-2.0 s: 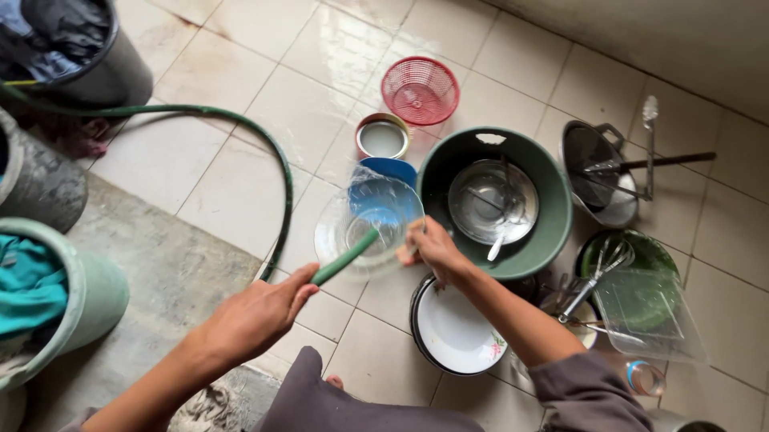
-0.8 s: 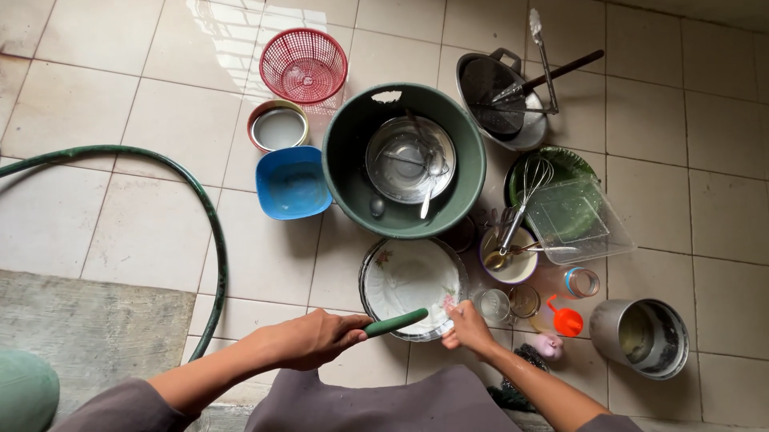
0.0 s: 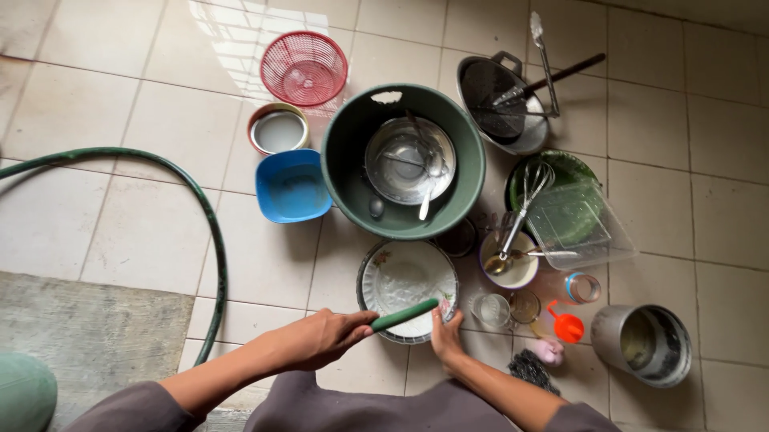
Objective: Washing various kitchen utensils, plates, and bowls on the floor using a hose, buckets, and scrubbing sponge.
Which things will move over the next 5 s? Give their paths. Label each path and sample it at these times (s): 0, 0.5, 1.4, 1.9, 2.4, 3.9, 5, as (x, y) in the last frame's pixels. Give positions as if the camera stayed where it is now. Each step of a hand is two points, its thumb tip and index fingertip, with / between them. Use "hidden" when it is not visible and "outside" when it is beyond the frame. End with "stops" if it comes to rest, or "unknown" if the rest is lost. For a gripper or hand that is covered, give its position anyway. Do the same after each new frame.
green garden hose: (401, 316) (406, 236) (291, 278) (208, 328) (344, 343) (378, 223) (463, 291)
clear glass plate: (411, 161) (410, 161) (371, 184) (241, 243) (375, 324) (399, 288) (399, 288)
bunch of metal cutlery: (423, 172) (423, 172) (423, 172) (423, 172) (423, 172) (415, 152) (520, 229)
left hand: (368, 329)/(376, 318) (368, 274)/(376, 248) (259, 339)/(265, 295) (181, 391)/(181, 345) (310, 380)/(321, 361) (354, 258)/(335, 268) (425, 318)/(403, 316)
right hand: (437, 306)/(455, 305) (417, 180)/(445, 167) (422, 168)/(421, 163) (306, 215)/(307, 216) (430, 285)/(429, 283) (400, 182)/(418, 146) (504, 236)/(502, 232)

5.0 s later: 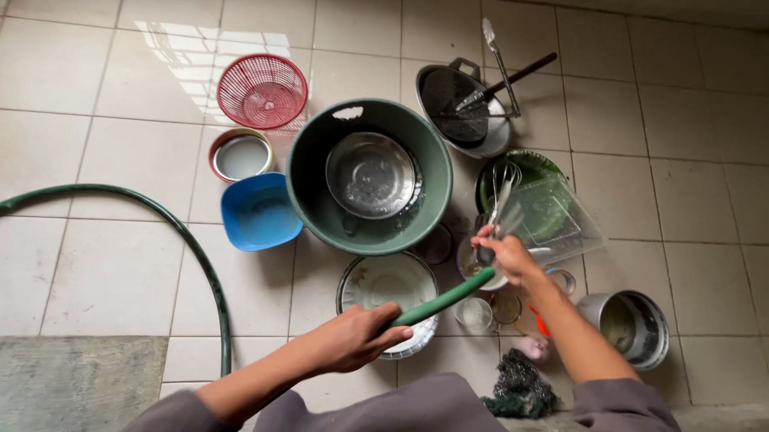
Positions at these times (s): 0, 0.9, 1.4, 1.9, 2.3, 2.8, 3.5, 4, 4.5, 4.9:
green garden hose: (442, 300) (336, 259) (350, 254) (332, 262) (328, 259) (331, 257) (323, 254) (298, 283) (76, 363) (172, 315)
stainless steel bowl: (370, 175) (370, 175) (370, 175) (370, 175) (387, 166) (378, 173) (371, 176) (367, 198) (117, 223) (159, 212)
bunch of metal cutlery: (490, 234) (469, 235) (469, 235) (469, 235) (469, 235) (469, 235) (469, 235) hidden hidden hidden
left hand: (408, 331)/(387, 332) (312, 300)/(298, 312) (327, 294)/(309, 305) (309, 303)/(294, 316) (303, 299)/(292, 317) (308, 298)/(300, 316) (302, 300)/(294, 316) (279, 331)/(267, 341) outside/(117, 430) (154, 393)/(179, 359)
right hand: (479, 242)/(477, 238) (399, 205)/(388, 211) (388, 206)/(387, 212) (371, 203)/(366, 205) (385, 194)/(384, 196) (401, 196)/(429, 190) (400, 194)/(403, 191) (418, 196)/(414, 183) (192, 213)/(181, 178) (251, 209)/(247, 170)

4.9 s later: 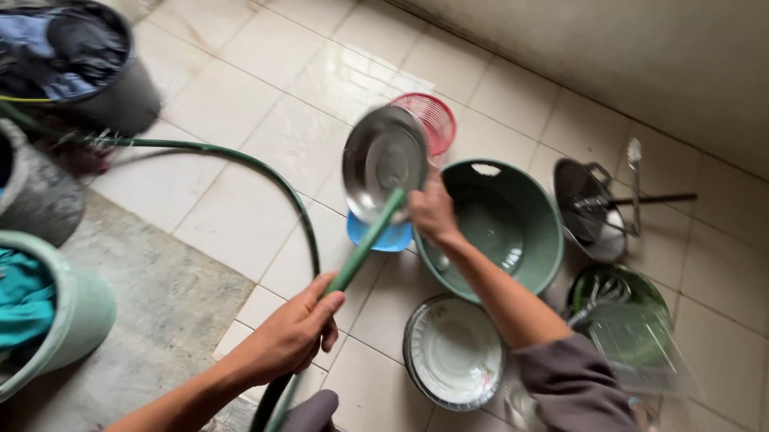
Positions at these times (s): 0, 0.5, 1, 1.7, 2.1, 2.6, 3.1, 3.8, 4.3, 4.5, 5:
green garden hose: (365, 242) (447, 364) (471, 350) (499, 300) (509, 313) (479, 379) (489, 360) (449, 317) (504, 340) (539, 381) (532, 370)
stainless steel bowl: (384, 164) (479, 354) (467, 362) stops
clear fluted glass plate: hidden (499, 239) (499, 239) (475, 230) (488, 280) (491, 390) (469, 368) stops
metal spoons: hidden hidden (481, 258) (481, 258) (481, 258) (481, 258) (481, 258) (474, 260) (502, 289) (570, 356) (605, 385)
large green plastic basin: (489, 230) (489, 230) (489, 230) (489, 230) (489, 230) (489, 230) (489, 230) (489, 230) (489, 230) (489, 230) (501, 242)
left hand: (338, 292)/(347, 279) (416, 373)/(410, 368) (443, 360)/(432, 360) (462, 329)/(461, 321) (474, 339)/(470, 326) (448, 387)/(440, 378) (453, 375)/(446, 367) (416, 339)/(413, 331) (464, 361)/(460, 351) (499, 395)/(494, 379) (495, 395)/(490, 377)
right hand: (413, 194)/(424, 163) (528, 363)/(520, 338) (523, 340)/(538, 326) (488, 248)/(480, 252) (530, 291)/(525, 274) (533, 403)/(532, 380) (524, 356)/(534, 368) (480, 255)/(478, 246) (503, 305)/(499, 304) (586, 376)/(584, 370) (517, 338)/(520, 301)

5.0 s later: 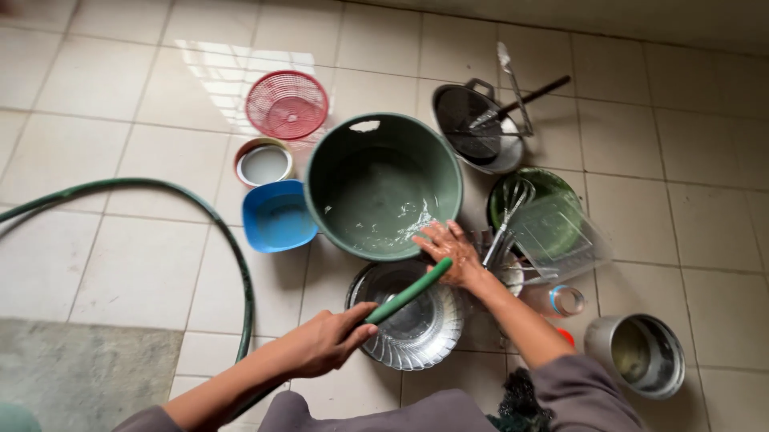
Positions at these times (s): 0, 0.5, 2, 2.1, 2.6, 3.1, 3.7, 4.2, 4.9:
green garden hose: (408, 292) (254, 315) outside outside (9, 285) (293, 279) (424, 258) (508, 313) (497, 301)
large green plastic basin: (383, 186) (387, 192) (94, 297) (105, 270) (9, 127) (337, 141) (401, 162) stops
left hand: (376, 328)/(379, 314) (249, 366)/(246, 356) outside/(24, 408) outside/(29, 389) (51, 370)/(89, 321) (266, 341)/(279, 307) (406, 306)/(407, 281) (508, 244)/(499, 246) (531, 219)/(524, 223)
right hand: (429, 266)/(418, 233) (408, 249)/(413, 242) (137, 290)/(107, 268) (115, 248)/(100, 225) (128, 103)/(114, 106) (344, 215)/(342, 193) (443, 212)/(438, 202) (546, 247)/(547, 243) (538, 239)/(535, 241)

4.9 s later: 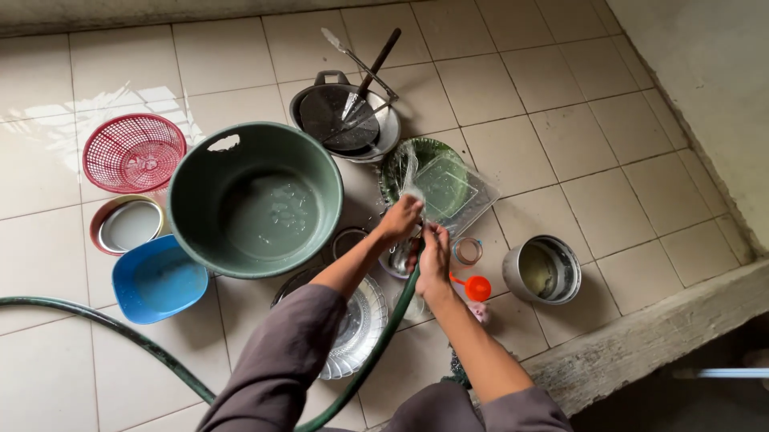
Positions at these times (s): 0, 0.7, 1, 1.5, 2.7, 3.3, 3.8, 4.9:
green garden hose: (405, 300) (373, 327) (387, 320) (395, 299) (346, 221) (364, 273) (374, 287) (374, 287)
metal wok with handles: (346, 122) (346, 122) (346, 122) (346, 122) (346, 122) (369, 118) (394, 106) (345, 227)
perforated skimmer with wooden handle: (346, 112) (346, 112) (346, 112) (346, 112) (346, 112) (346, 112) (346, 112) (309, 170)
metal tongs: (365, 68) (365, 68) (365, 68) (365, 68) (365, 68) (365, 68) (365, 68) (269, 150)
left hand: (422, 202)/(418, 206) (392, 213)/(393, 211) (388, 207)/(383, 229) (388, 259)/(393, 264) (333, 244)/(340, 233) (373, 315)/(353, 281) (312, 254)/(306, 243) (149, 176)/(124, 178)
right hand: (426, 225)/(425, 227) (378, 252)/(379, 253) (400, 246)/(399, 248) (411, 222)/(410, 223) (369, 174)/(373, 161) (386, 153)/(384, 151) (442, 151)/(443, 148) (435, 255)/(432, 254)

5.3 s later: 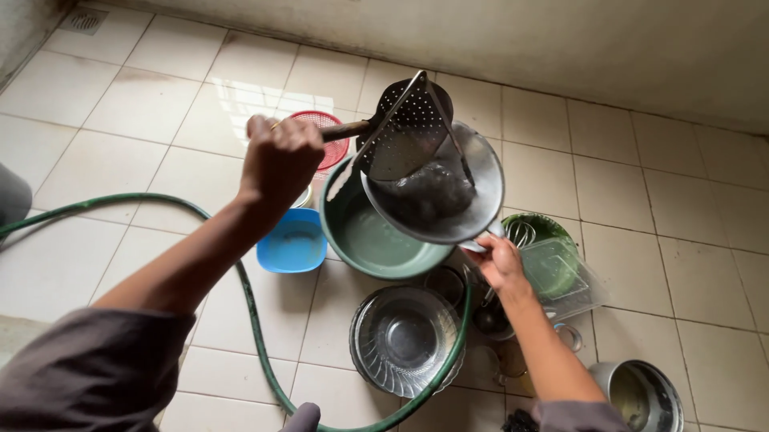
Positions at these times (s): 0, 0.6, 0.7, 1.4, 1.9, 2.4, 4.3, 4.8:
metal wok with handles: (434, 185) (291, 146) (280, 138) (264, 119) (247, 135) (241, 164) (62, 133) (62, 133)
perforated skimmer with wooden handle: (399, 126) (181, 63) (168, 58) (186, 85) (185, 107) (186, 156) hidden hidden
metal tongs: (396, 110) (169, 65) (149, 61) (178, 74) (168, 127) (226, 176) hidden hidden
left hand: (296, 132)/(289, 131) (94, 110)/(103, 133) (93, 123)/(100, 144) (170, 171)/(144, 174) (162, 193)/(138, 196) (148, 244)/(122, 246) unknown
right hand: (485, 239)/(482, 239) (329, 195)/(326, 191) (315, 188)/(312, 184) (279, 164)/(281, 157) (273, 191)/(275, 183) (271, 212)/(274, 207) outside outside

